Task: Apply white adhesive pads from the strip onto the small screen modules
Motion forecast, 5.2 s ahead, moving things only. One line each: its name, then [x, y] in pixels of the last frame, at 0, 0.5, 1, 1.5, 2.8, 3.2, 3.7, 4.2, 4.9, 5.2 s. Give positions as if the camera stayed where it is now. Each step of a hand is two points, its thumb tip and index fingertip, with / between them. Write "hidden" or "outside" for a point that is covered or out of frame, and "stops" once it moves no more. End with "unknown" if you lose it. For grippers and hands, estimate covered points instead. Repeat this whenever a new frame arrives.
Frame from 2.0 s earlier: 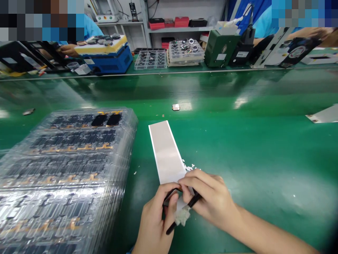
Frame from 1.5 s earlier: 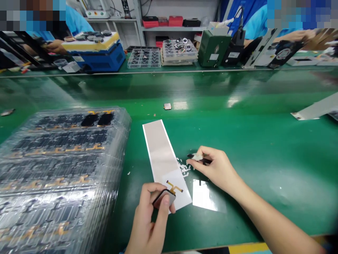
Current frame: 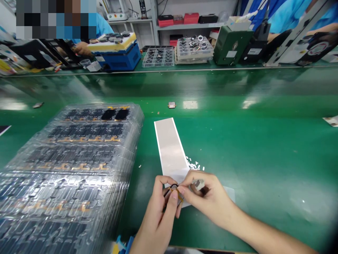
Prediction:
black tweezers with taped grip: [200, 186] [224, 147] [197, 162] [194, 163] [226, 182] [223, 180] [225, 182] [223, 180] [223, 179] [224, 177]
small screen module with flex cable: [173, 193] [178, 192] [185, 199] [188, 199] [171, 186] [171, 186] [170, 186] [171, 187] stops
left hand: [175, 187]/[176, 190] [180, 190]/[184, 190] [184, 202]/[193, 196] [186, 202]/[195, 185] [165, 181]/[170, 182] [166, 181]/[170, 181] [166, 180]/[170, 182] [167, 182]/[172, 183] [170, 181]/[171, 184] [173, 179]/[170, 185]
right hand: [176, 188]/[183, 197] [212, 147]/[201, 159] [182, 168]/[181, 171] [176, 168]/[177, 173] [200, 181]/[201, 182] [201, 181]/[201, 182] [200, 181]/[200, 182] [199, 180]/[200, 181] [200, 179]/[200, 181] [202, 176]/[203, 178]

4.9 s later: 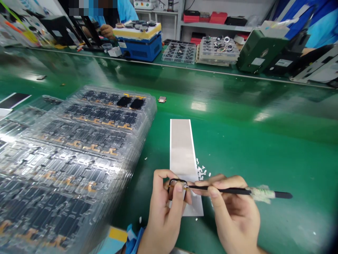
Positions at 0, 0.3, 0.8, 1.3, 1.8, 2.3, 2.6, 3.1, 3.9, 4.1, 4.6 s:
black tweezers with taped grip: [240, 191] [241, 190] [279, 208] [261, 205] [263, 205] [268, 208] [281, 216] [322, 246] [283, 252] [280, 247] [276, 244]
small screen module with flex cable: [178, 188] [177, 189] [204, 210] [210, 215] [210, 216] [208, 214] [205, 210] [198, 206] [191, 199] [193, 196] [193, 196]
left hand: [180, 181]/[178, 183] [182, 179]/[176, 184] [210, 206]/[211, 209] [214, 215]/[223, 212] [212, 216]/[220, 216] [214, 216]/[221, 217] [213, 211]/[217, 213] [216, 209]/[223, 209] [198, 196]/[209, 171] [200, 197]/[207, 169] [198, 195]/[205, 169]
right hand: [211, 186]/[213, 188] [214, 183]/[217, 186] [247, 198]/[251, 198] [233, 194]/[230, 194] [233, 193]/[233, 194] [238, 196]/[240, 196] [244, 201]/[250, 201] [268, 217]/[283, 226] [238, 220]/[248, 230] [235, 216]/[246, 224] [232, 212]/[241, 221]

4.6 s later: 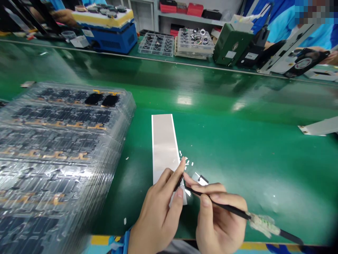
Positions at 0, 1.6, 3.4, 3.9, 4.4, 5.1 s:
black tweezers with taped grip: [240, 212] [248, 211] [206, 150] hidden hidden [181, 208]
small screen module with flex cable: [178, 186] [182, 187] [201, 99] stops
small screen module with flex cable: [93, 99] [93, 99] hidden [157, 154] [175, 175] [168, 187]
right hand: [207, 194]/[213, 200] [222, 196]/[222, 196] [201, 148]/[201, 150] unknown

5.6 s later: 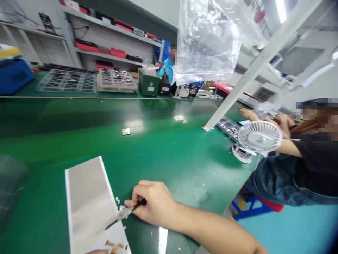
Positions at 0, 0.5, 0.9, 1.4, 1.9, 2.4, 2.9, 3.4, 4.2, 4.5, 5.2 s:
black tweezers with taped grip: [127, 212] [126, 225] [128, 218] [129, 234] [126, 226] outside hidden hidden [139, 213] [138, 212] [133, 208]
right hand: [127, 206]/[133, 208] outside outside outside outside outside unknown

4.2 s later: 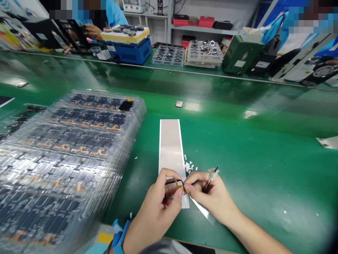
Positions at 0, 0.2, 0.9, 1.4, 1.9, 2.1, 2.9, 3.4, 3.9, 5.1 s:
black tweezers with taped grip: [210, 179] [209, 178] [206, 172] [227, 221] [237, 223] [243, 218] [216, 177] [212, 174] [212, 175] [192, 236]
small screen module with flex cable: [175, 187] [175, 186] [176, 185] [190, 175] [191, 174] [190, 174] [178, 193] [178, 191] [178, 192] [175, 185]
left hand: [182, 188]/[180, 187] [180, 186]/[180, 186] [183, 186]/[182, 182] [191, 183]/[189, 193] [193, 183]/[196, 199] [192, 187]/[190, 202] [184, 190]/[189, 191] [185, 193]/[187, 190] [186, 194]/[186, 189] [179, 180]/[181, 187]
right hand: [181, 190]/[185, 193] [181, 187]/[186, 191] [181, 187]/[186, 189] [197, 184]/[198, 187] [198, 182]/[200, 187] [199, 180]/[200, 185] [186, 197]/[192, 198] [184, 200]/[191, 196] [183, 199]/[192, 198] [190, 202]/[179, 200]

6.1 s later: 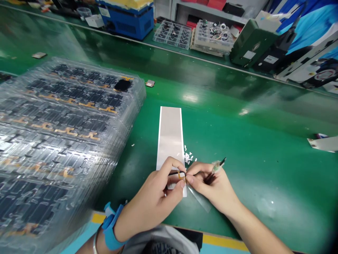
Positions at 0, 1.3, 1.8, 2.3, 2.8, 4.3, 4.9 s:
black tweezers with taped grip: [214, 171] [220, 158] [214, 152] [212, 150] [218, 150] [223, 188] [223, 188]
small screen module with flex cable: [176, 177] [170, 186] [182, 181] [185, 179] hidden [176, 181] [176, 180]
left hand: [183, 178]/[185, 179] [168, 187]/[174, 184] [177, 180]/[185, 179] [177, 177]/[186, 173] [180, 180]/[188, 180] [177, 172]/[178, 180] [178, 173]/[177, 180]
right hand: [182, 182]/[187, 183] [208, 154]/[197, 161] [197, 151]/[201, 152] [202, 148]/[204, 151] [197, 152]/[203, 151] [202, 181]/[210, 184] [204, 181]/[211, 185]

